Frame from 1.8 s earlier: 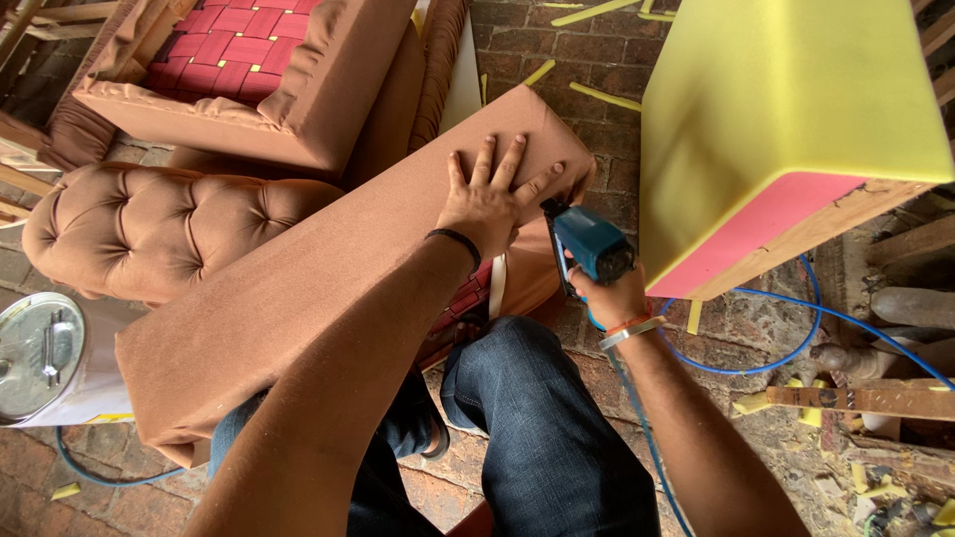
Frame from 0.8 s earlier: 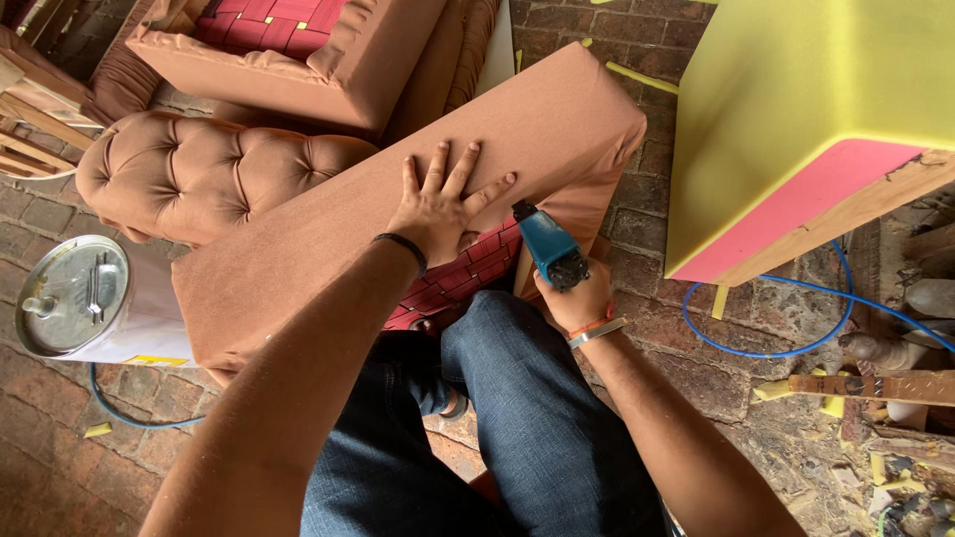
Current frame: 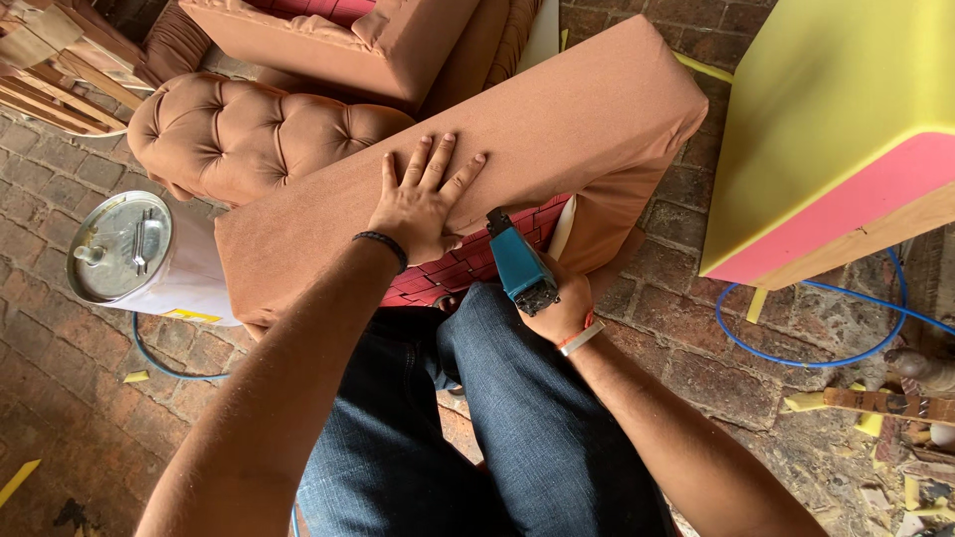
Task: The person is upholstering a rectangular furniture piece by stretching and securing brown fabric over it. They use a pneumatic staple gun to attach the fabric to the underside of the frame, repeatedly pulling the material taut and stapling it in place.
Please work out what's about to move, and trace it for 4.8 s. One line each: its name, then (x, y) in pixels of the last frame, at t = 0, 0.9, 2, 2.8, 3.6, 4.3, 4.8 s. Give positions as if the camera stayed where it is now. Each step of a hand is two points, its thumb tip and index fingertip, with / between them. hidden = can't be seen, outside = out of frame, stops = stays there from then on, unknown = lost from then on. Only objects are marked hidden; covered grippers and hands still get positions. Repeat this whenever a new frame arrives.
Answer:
rectangular seat frame covered in brown fabric: (460, 182) (454, 187) (441, 207) (428, 217) (431, 214) (476, 214) (503, 190)
blue pneumatic staple gun: (519, 264) (576, 259) (666, 279) outside (919, 11) stops
left hand: (459, 247)/(483, 153) (461, 245)/(484, 154) (467, 243)/(487, 159) (468, 244)/(485, 156) (466, 249)/(483, 172) (440, 253)/(426, 204) (258, 291)/(302, 291)
right hand: (515, 284)/(527, 258) (567, 274)/(578, 258) (651, 285)/(659, 267) outside (568, 95)/(596, 48) (632, 60)/(652, 50) (396, 336)/(400, 310)

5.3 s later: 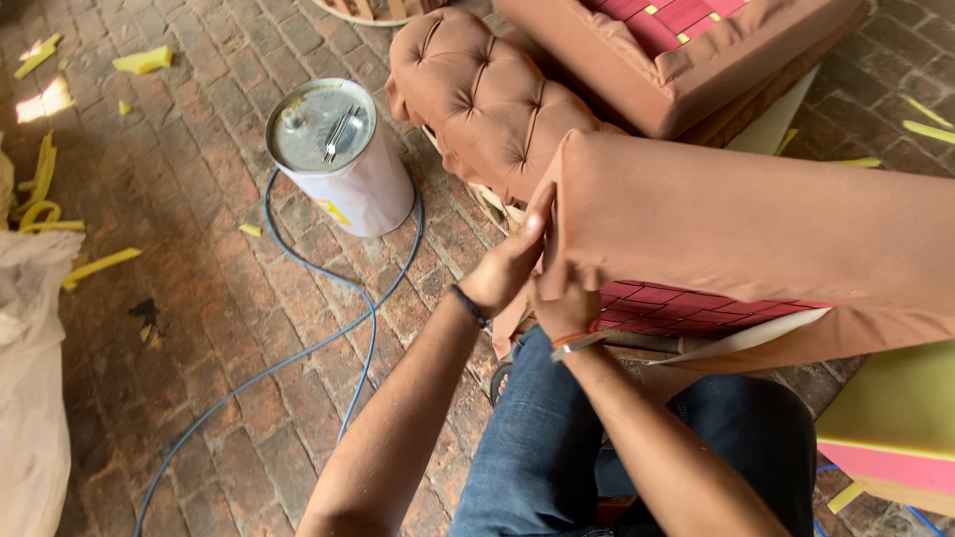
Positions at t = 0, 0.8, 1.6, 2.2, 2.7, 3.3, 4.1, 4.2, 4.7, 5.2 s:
rectangular seat frame covered in brown fabric: (754, 246) (646, 229) (653, 254) (656, 260) (659, 269) (663, 280) (672, 266) (662, 254) (648, 238) (650, 239)
left hand: (535, 229)/(541, 194) (426, 248)/(419, 226) (704, 292)/(712, 243) (693, 266)/(670, 252) (674, 327)/(664, 314) (539, 216)/(549, 214) (716, 331)/(756, 260) (716, 313)/(764, 251) (692, 279)/(747, 236) (701, 269)/(753, 230)
right hand: (528, 266)/(548, 252) (843, 221)/(839, 197) (791, 294)/(803, 264) (712, 302)/(728, 255) (716, 318)/(718, 313) (726, 337)/(737, 350) (696, 306)/(714, 326) (696, 296)/(706, 311) (697, 275)/(703, 281) outside

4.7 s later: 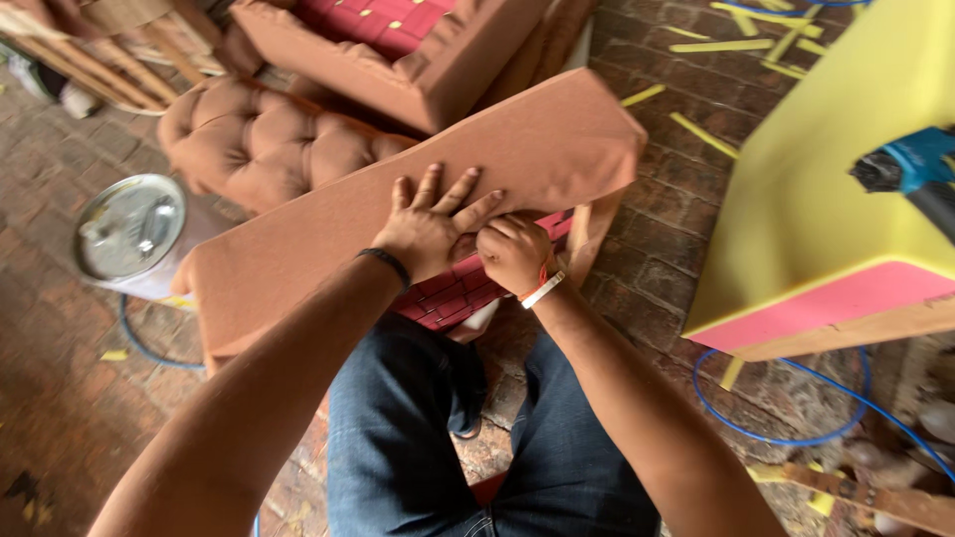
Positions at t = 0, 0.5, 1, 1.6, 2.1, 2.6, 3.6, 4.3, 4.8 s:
rectangular seat frame covered in brown fabric: (425, 224) (422, 224) (432, 228) (434, 216) (411, 242) (402, 254) (408, 251) (419, 234) (414, 244)
blue pneumatic staple gun: (913, 169) (939, 174) (689, 269) (480, 296) (709, 251) outside outside stops
left hand: (474, 246)/(498, 192) (477, 234)/(502, 185) (473, 238)/(486, 175) (448, 239)/(480, 178) (446, 255)/(477, 192) (546, 241)/(544, 146) (522, 184)/(529, 174) (620, 195)/(645, 151) (628, 209)/(641, 139)
right hand: (487, 239)/(492, 243) (839, 209)/outside (688, 284)/(693, 276) (498, 279)/(501, 298) (717, 251)/(695, 236) (924, 192)/outside (578, 222)/(576, 206) (583, 229)/(591, 228) (633, 199)/(621, 206)

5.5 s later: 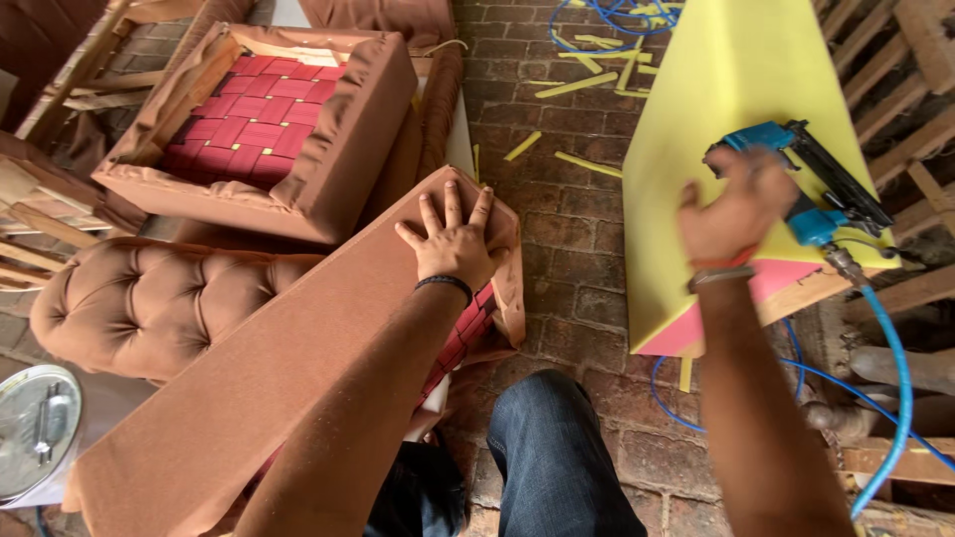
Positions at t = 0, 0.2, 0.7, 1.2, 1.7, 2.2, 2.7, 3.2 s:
rectangular seat frame covered in brown fabric: (306, 365) (304, 372) (308, 369) (309, 365) (315, 362) (312, 361) (322, 357) (336, 360)
blue pneumatic staple gun: (783, 167) (776, 161) (555, 285) (558, 286) (556, 293) (557, 295) (540, 308) (503, 339)
left hand: (510, 250)/(490, 186) (513, 253)/(492, 188) (500, 250)/(490, 188) (504, 248)/(492, 189) (483, 240)/(493, 186) (475, 249)/(491, 188) (448, 314)/(453, 235) (364, 375)/(371, 297)
right hand: (689, 191)/(712, 165) (731, 201)/(812, 153) (535, 294)/(545, 284) (536, 292)/(541, 285) (538, 298)/(544, 288) (536, 303)/(542, 291) (519, 316)/(528, 305) (487, 354)/(500, 347)

